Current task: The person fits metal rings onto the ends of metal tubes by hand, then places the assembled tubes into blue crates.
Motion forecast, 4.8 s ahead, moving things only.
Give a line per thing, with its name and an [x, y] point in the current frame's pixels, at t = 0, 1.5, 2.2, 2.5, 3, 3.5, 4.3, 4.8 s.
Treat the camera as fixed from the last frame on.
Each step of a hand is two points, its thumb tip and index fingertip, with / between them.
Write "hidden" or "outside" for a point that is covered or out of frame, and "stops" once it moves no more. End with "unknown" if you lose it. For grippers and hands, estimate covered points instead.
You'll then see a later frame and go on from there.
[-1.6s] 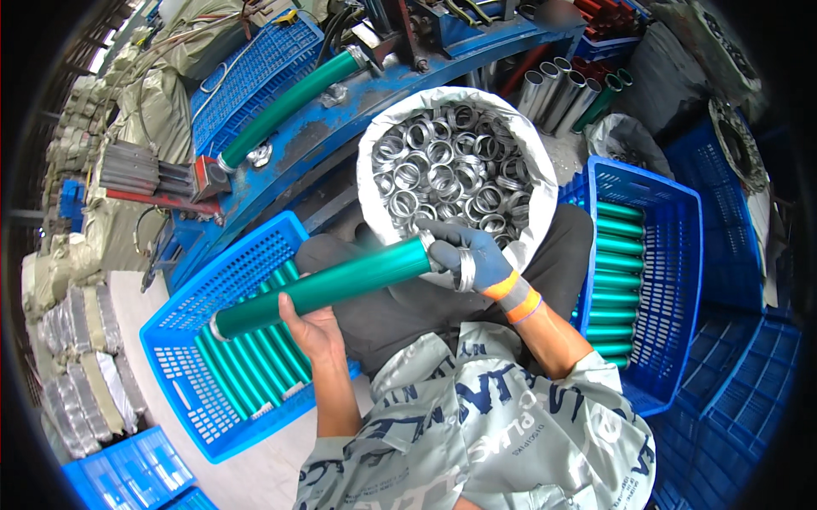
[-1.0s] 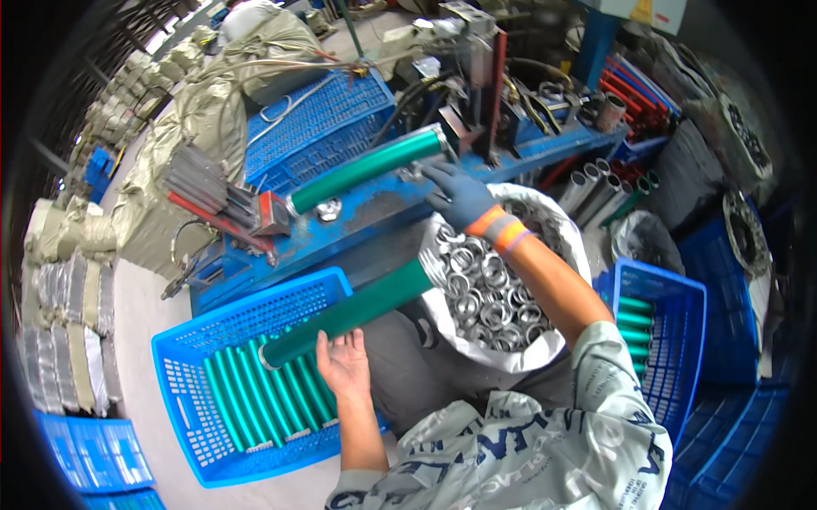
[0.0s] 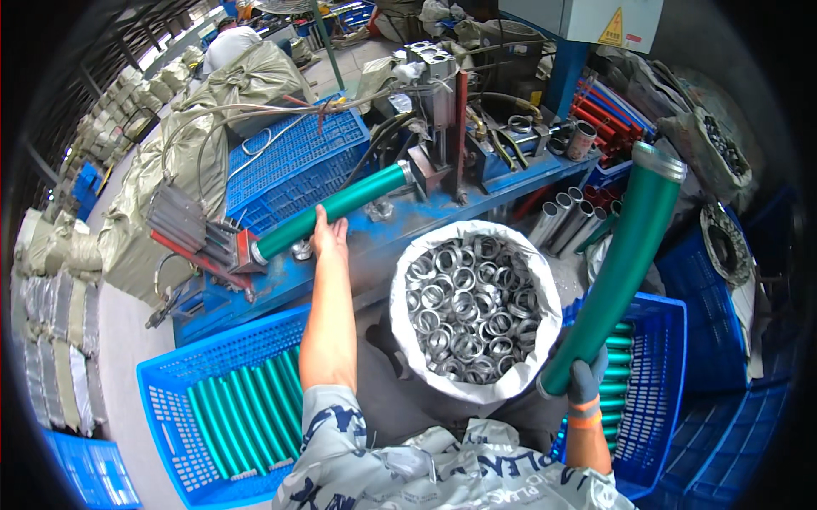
green metal tube: [622, 274] [600, 450] [609, 341] hidden hidden hidden hidden hidden
green metal tube: hidden hidden hidden hidden hidden [294, 402] [264, 409] [389, 391]
left hand: [320, 206]/[327, 211] [332, 289]/[329, 287] [354, 330]/[341, 327] [349, 329]/[339, 329] [328, 421]/[317, 426] [321, 433]/[310, 436] [273, 406]/[272, 399] [385, 409]/[382, 379]
right hand: [577, 365]/[577, 328] [594, 441]/[586, 453] [603, 328]/[594, 340] [610, 325]/[611, 325] [478, 340]/[484, 305] [451, 369]/[456, 338] [483, 355]/[482, 345] [504, 352]/[477, 346]

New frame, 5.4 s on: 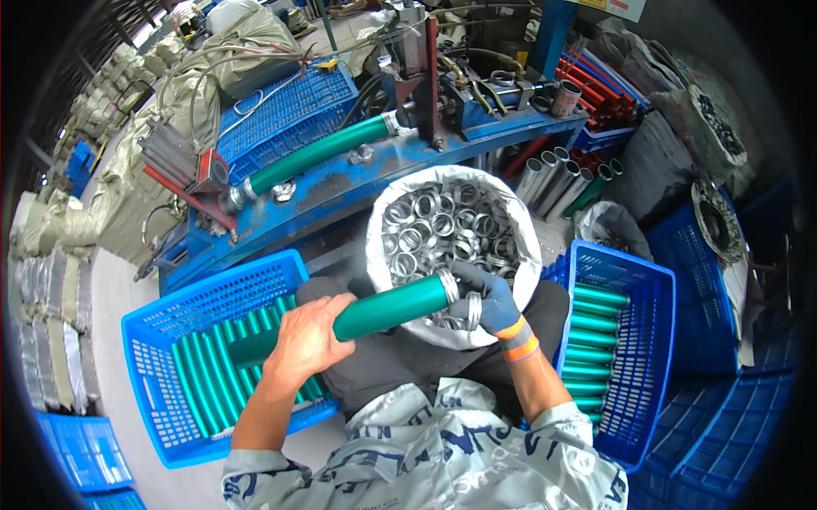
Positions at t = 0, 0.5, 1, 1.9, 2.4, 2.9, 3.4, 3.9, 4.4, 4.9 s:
green metal tube: [319, 152] [319, 152] [319, 152] [319, 152] [319, 152] [285, 141] [614, 223] [586, 218] [650, 336] [581, 317]
green metal tube: [351, 320] [289, 303] [333, 312] [325, 300] [275, 289] [252, 312] [307, 147] stops
silver threaded ring: [391, 124] [391, 124] [391, 124] [391, 124] [391, 124] [451, 200] [530, 317] [523, 323] [530, 319] [534, 316]
silver threaded ring: [448, 286] [183, 233] [211, 332] [219, 324] [195, 333] [177, 359] [231, 189] [242, 187] hidden hidden
silver threaded ring: [472, 311] [454, 281] [447, 288] [418, 276] [343, 242] [309, 254] [390, 116] [394, 125] hidden hidden
left hand: [347, 337]/[352, 302] [312, 307]/[302, 284] [292, 319]/[310, 302] [285, 308]/[302, 292] [241, 312]/[258, 296] [230, 329]/[246, 314] [296, 143]/[302, 148] [305, 144]/[317, 154] [300, 145]/[319, 153] [298, 196]/[294, 201]
right hand: [453, 311]/[448, 266] [460, 282]/[451, 281] [454, 304]/[452, 271] [432, 292]/[428, 259] [344, 145]/[353, 124] [329, 156]/[326, 127] [559, 283]/[570, 257] [548, 275]/[551, 260] [613, 346]/[619, 345] [575, 309]/[567, 324]

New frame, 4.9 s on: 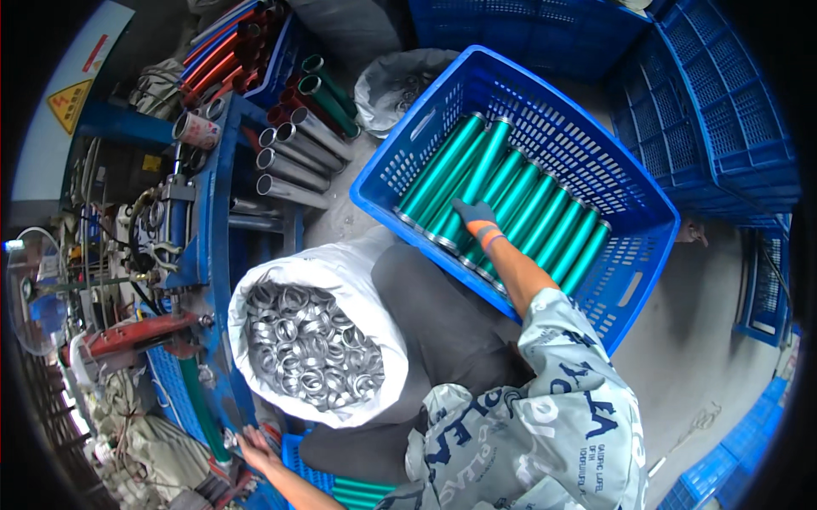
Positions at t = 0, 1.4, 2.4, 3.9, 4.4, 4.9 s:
green metal tube: hidden [365, 443] [289, 495] [322, 491] [319, 488] [314, 500]
silver threaded ring: hidden hidden hidden [311, 444] [303, 434] outside
silver threaded ring: hidden hidden [334, 369] [345, 443] [342, 426] [341, 393]
left hand: [235, 434]/[240, 430] [398, 439]/[400, 443] [314, 503]/[288, 502] [334, 504]/[305, 490] [332, 498]/[301, 487] outside/[300, 504]
right hand: [456, 202]/[470, 212] [338, 300]/[314, 296] [326, 383]/[321, 374] [335, 457]/[295, 422] [326, 436]/[297, 415] [334, 391]/[333, 388]

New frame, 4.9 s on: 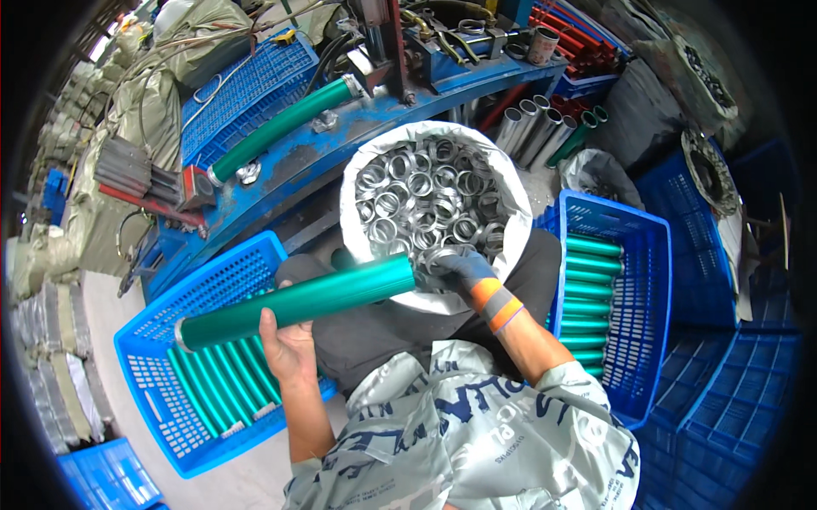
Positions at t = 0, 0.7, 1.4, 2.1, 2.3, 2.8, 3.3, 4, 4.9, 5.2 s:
green metal tube: [281, 125] [281, 125] [281, 125] [282, 130] [236, 129] [585, 129] [580, 145] [606, 304] hidden hidden
green metal tube: [299, 302] [312, 304] [297, 291] [251, 296] [247, 287] [266, 128] stops
silver threaded ring: [213, 176] [213, 176] [213, 176] [221, 169] [158, 149] [625, 18] [616, 27] [660, 272] hidden hidden
silver threaded ring: [351, 85] [351, 85] [351, 85] [348, 82] [367, 101] [428, 169] [500, 263] [547, 332] hidden hidden
silver threaded ring: [180, 335] [197, 347] [214, 340] [189, 362] [187, 352] [195, 182] [200, 182] hidden hidden [212, 177]
silver threaded ring: [437, 261] [427, 259] [376, 242] [306, 225] [301, 215] [340, 78] [343, 85] hidden hidden [350, 85]
left hand: [265, 312]/[271, 291] [275, 317]/[284, 298] [261, 307]/[276, 289] [234, 312]/[245, 297] [237, 298]/[247, 286] [261, 122]/[270, 125] [264, 122]/[277, 129] [239, 132]/[259, 144] [271, 331]/[268, 334] [314, 356]/[306, 363]
right hand: [439, 254]/[431, 252] [430, 277]/[426, 240] [410, 239]/[398, 207] [318, 102]/[306, 81] [293, 123]/[286, 91] [525, 213]/[523, 182] [540, 214]/[533, 185] [589, 309]/[586, 319] [591, 244]/[587, 238] [521, 212]/[516, 200]

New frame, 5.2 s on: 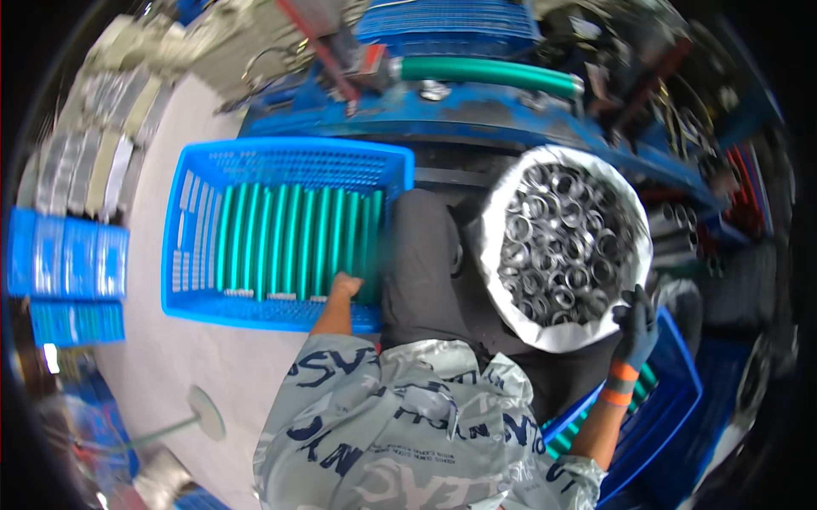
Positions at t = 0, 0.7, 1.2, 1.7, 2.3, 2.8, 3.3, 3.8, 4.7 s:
green metal tube: hidden [379, 233] [347, 219] [406, 188] [455, 256] [456, 253] [448, 218] [397, 212] [432, 210]
silver threaded ring: hidden hidden hidden [595, 256] [590, 292] [579, 279] [525, 189] [290, 95] [294, 189]
silver threaded ring: hidden hidden hidden hidden hidden hidden hidden [605, 218] [593, 261]
left hand: [365, 280]/[352, 280] [375, 266]/[365, 271] [371, 255]/[362, 252] [397, 228]/[398, 185] [458, 290]/[492, 254] [461, 285]/[491, 248] [453, 291]/[458, 229] [384, 197]/[413, 188] [417, 212]/[436, 196]
right hand: [641, 305]/[643, 291] [577, 297]/[585, 287] [594, 317]/[605, 303] [596, 268]/[588, 273] [581, 316]/[601, 278] [574, 305]/[594, 256] [576, 203]/[579, 182] [588, 215]/[584, 214] [580, 281]/[598, 233]

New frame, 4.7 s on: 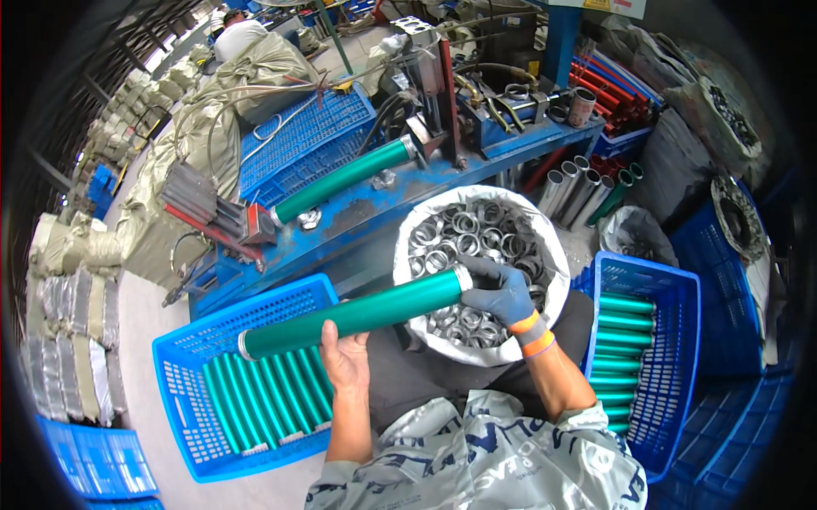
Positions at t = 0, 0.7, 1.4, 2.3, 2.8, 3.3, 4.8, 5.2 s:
green metal tube: [342, 177] [324, 189] [568, 164] [582, 224] [647, 373] [613, 362] hidden hidden
green metal tube: [354, 316] [295, 309] [338, 188] [330, 185] [337, 180] stops
silver threaded ring: [274, 217] [375, 136] [575, 42] [590, 110] [705, 361] [660, 360] hidden hidden
silver threaded ring: [410, 147] [390, 151] hidden [541, 343] [587, 382] hidden hidden hidden
silver threaded ring: [244, 346] [235, 365] [258, 231] [261, 226] hidden hidden [279, 215] [279, 215]
silver threaded ring: [463, 282] [347, 250] [414, 146] [399, 150] hidden hidden [390, 158] [390, 158]
left hand: [324, 325]/[335, 308] [279, 324]/[292, 310] [323, 193]/[329, 193] [323, 179]/[336, 189] [329, 187]/[336, 196] [323, 280]/[324, 281] [275, 414]/[251, 419] [274, 406]/[254, 415]
right hand: [461, 303]/[457, 260] [363, 174]/[356, 145] [518, 253]/[528, 215] [557, 294]/[563, 267] [631, 372]/[630, 382] [601, 354]/[590, 369] [465, 307]/[463, 284] [465, 294]/[466, 275]

